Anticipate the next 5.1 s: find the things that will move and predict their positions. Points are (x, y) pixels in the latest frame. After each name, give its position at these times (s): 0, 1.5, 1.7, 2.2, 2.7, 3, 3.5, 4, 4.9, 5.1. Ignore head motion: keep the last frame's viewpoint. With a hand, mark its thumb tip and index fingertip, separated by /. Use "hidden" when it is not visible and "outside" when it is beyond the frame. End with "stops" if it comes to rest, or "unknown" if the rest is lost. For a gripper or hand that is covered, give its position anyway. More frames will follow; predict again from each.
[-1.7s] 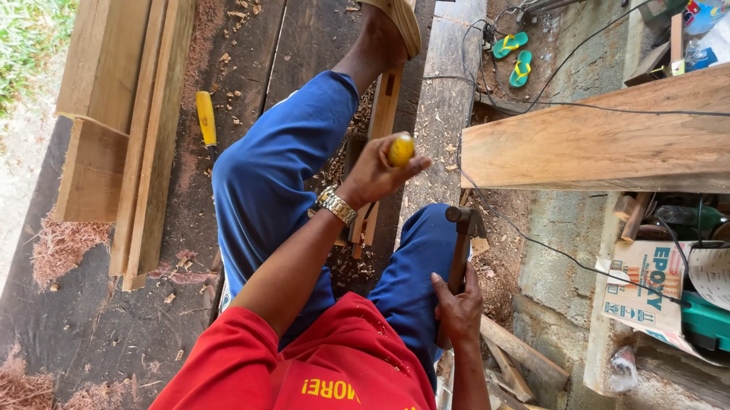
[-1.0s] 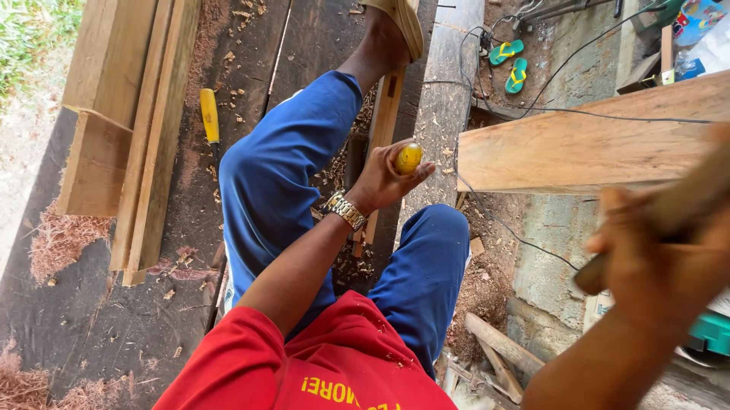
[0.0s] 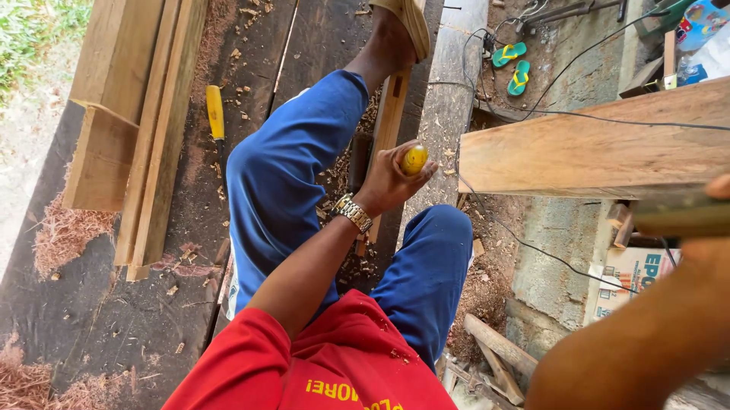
claw hammer with dark handle: hidden (483, 161) (409, 185) (424, 252) (423, 255) (425, 255) (455, 264) (456, 265) (459, 255) (506, 218)
yellow-handled chisel: (408, 166) (364, 171) (360, 172) (361, 252) (368, 118) (374, 139) (381, 151) (386, 154) (400, 163) (403, 165)
left hand: (437, 167)/(427, 158) (395, 172)/(377, 174) (380, 179)/(374, 168) (394, 243)/(371, 247) (395, 118)/(380, 129) (396, 139)/(385, 145) (412, 146)/(396, 154) (417, 153)/(400, 160) (431, 167)/(415, 170) (434, 167)/(417, 172)

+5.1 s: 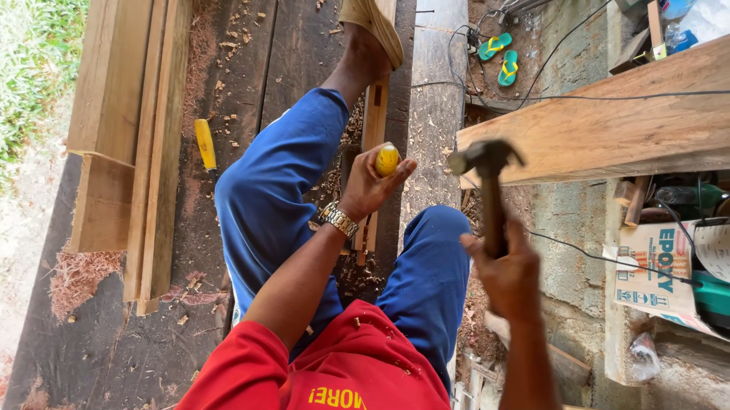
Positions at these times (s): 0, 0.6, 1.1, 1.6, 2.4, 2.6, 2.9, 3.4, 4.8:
claw hammer with dark handle: (493, 205) (431, 179) (675, 190) (445, 167) (434, 193) (449, 183) (436, 213) (451, 261) (447, 263)
yellow-handled chisel: (384, 166) (390, 170) (386, 169) (383, 173) (385, 183) (381, 177) (377, 280) (385, 126) (360, 143)
left hand: (414, 164)/(400, 170) (416, 170)/(404, 172) (417, 170)/(403, 175) (413, 174)/(403, 175) (414, 180)/(404, 179) (410, 182)/(404, 176) (407, 264)/(386, 268) (407, 125)/(397, 135) (388, 138)/(378, 145)
right hand: (464, 237)/(499, 205) (450, 215)/(461, 203) (684, 145)/(675, 165) (463, 214)/(475, 152) (435, 232)/(449, 181) (439, 219)/(459, 173) (439, 248)/(453, 199) (434, 288)/(458, 258) (429, 287)/(452, 260)

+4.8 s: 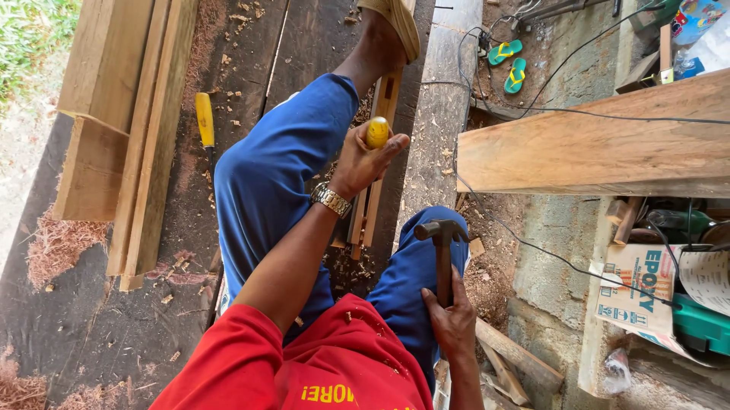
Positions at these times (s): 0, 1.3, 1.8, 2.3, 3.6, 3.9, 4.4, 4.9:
claw hammer with dark handle: (444, 268) (444, 176) (648, 221) (482, 175) (452, 205) (448, 244) (445, 260) (448, 260)
yellow-handled chisel: (375, 139) (402, 164) (400, 166) (394, 170) (398, 255) (392, 209) (395, 176) (375, 160)
left hand: (405, 137)/(393, 143) (428, 170)/(421, 165) (432, 170)/(414, 168) (424, 173)/(410, 173) (421, 245)/(404, 247) (422, 206)/(400, 214) (423, 176)/(410, 180) (409, 158)/(393, 166)
right hand: (424, 290)/(449, 265) (447, 223)/(463, 172) (680, 180)/(686, 193) (469, 228)/(501, 167) (435, 240)/(472, 197) (425, 265)/(457, 241) (425, 279)/(452, 258) (426, 281)/(452, 260)

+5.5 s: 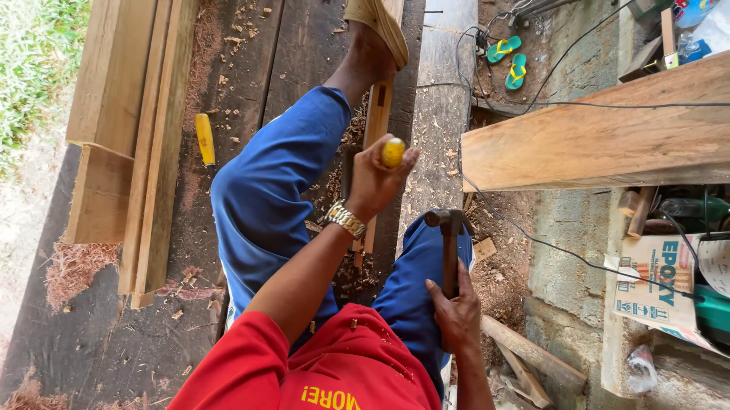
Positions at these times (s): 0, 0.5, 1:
claw hammer with dark handle: (449, 260) (493, 231) hidden
right hand: (427, 283)/(455, 258) (464, 261)/(500, 228) unknown

